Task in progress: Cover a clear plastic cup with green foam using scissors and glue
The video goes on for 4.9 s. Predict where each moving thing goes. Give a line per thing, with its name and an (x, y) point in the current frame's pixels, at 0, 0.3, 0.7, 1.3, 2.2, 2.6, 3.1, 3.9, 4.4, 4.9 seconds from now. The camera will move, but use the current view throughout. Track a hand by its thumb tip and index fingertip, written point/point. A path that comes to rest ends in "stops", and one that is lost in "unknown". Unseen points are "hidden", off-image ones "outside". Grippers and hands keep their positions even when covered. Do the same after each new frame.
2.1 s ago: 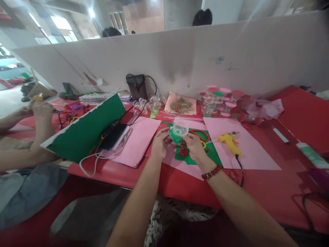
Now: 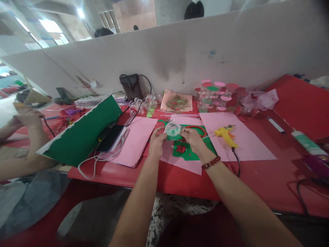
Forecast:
clear plastic cup with green foam disc: (173, 131) (173, 130) (175, 136) (176, 137) (179, 127) (179, 126) (179, 125) (178, 126) (175, 129) (173, 130)
left hand: (168, 133)/(164, 129) (168, 133)/(163, 128) (169, 133)/(163, 126) (169, 134)/(164, 124) (160, 128)/(160, 132) (164, 129)/(164, 128) (165, 131)/(158, 128) (163, 130)/(158, 129) (168, 130)/(163, 128) (169, 133)/(162, 128)
right hand: (176, 132)/(181, 135) (177, 132)/(181, 134) (177, 132)/(179, 133) (177, 131)/(177, 132) (181, 127)/(182, 128) (182, 128)/(183, 129) (182, 128)/(184, 129) (181, 128)/(183, 130) (178, 130)/(181, 131) (177, 133)/(180, 134)

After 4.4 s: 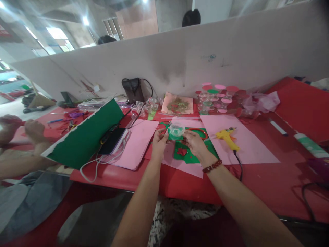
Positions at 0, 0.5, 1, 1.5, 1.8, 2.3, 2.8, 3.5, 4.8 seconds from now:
clear plastic cup with green foam disc: (176, 132) (174, 132) (174, 131) (174, 131) (174, 131) (173, 132) (175, 135) (175, 137) (176, 141)
left hand: (169, 133)/(164, 131) (170, 135)/(163, 130) (171, 135)/(163, 131) (172, 136)/(164, 131) (173, 138)/(164, 131) (173, 139)/(165, 131) (173, 139)/(166, 130) (171, 135)/(165, 127) (172, 135)/(165, 126)
right hand: (179, 132)/(182, 134) (178, 135)/(181, 136) (177, 136)/(181, 136) (178, 136)/(181, 136) (177, 137)/(181, 137) (175, 139)/(177, 135) (178, 135)/(182, 136) stops

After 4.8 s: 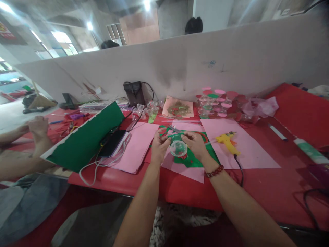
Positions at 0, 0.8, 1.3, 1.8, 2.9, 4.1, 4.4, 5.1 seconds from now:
clear plastic cup with green foam disc: (177, 145) (179, 147) (172, 138) (173, 137) (173, 136) (174, 135) (174, 135) (177, 137)
left hand: (173, 138)/(166, 130) (175, 138)/(168, 131) (169, 137)/(162, 131) (173, 139)/(166, 133) (173, 140)/(166, 133) (173, 141)/(167, 134) (173, 142)/(167, 135) (177, 143)/(171, 136)

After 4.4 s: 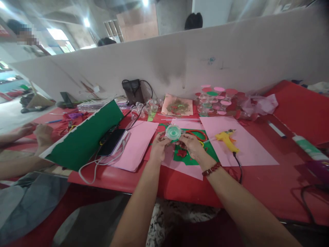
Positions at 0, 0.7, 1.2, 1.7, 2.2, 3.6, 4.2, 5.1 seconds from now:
left hand: (172, 140)/(166, 133) (176, 141)/(170, 134) (178, 143)/(173, 136) (174, 140)/(170, 134) (176, 140)/(170, 133) (171, 138)/(164, 133) stops

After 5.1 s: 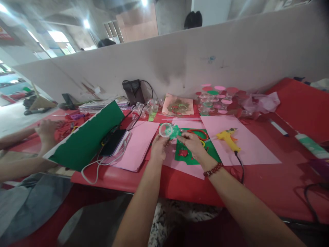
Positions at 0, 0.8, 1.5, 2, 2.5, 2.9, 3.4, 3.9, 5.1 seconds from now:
clear plastic cup with green foam disc: (169, 131) (174, 133) (175, 131) (169, 138) (172, 136) (171, 140) (173, 140) (174, 140) (173, 131)
right hand: (175, 136)/(182, 141) (179, 137)/(182, 139) (178, 136)/(181, 139) (179, 137)/(180, 139) (181, 137)/(182, 141) (181, 136)/(181, 140) (180, 135)/(183, 141) (180, 136)/(182, 141) (181, 131)/(182, 134)

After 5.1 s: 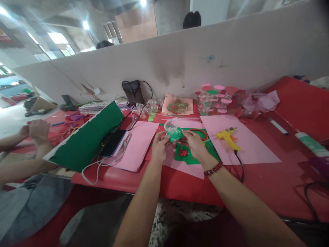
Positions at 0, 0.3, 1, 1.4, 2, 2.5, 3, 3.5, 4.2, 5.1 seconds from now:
clear plastic cup with green foam disc: (173, 131) (170, 130) (172, 129) (171, 129) (175, 139) (174, 135) (174, 134) (175, 130) (169, 130) (170, 138)
right hand: (181, 131)/(182, 134) (180, 132)/(180, 136) (180, 131)/(182, 137) (179, 132)/(181, 137) (180, 136)/(179, 133) (184, 135)/(179, 136) (181, 132)/(181, 130) (181, 134)/(182, 132) (180, 132)/(178, 133) (177, 138)/(178, 141)

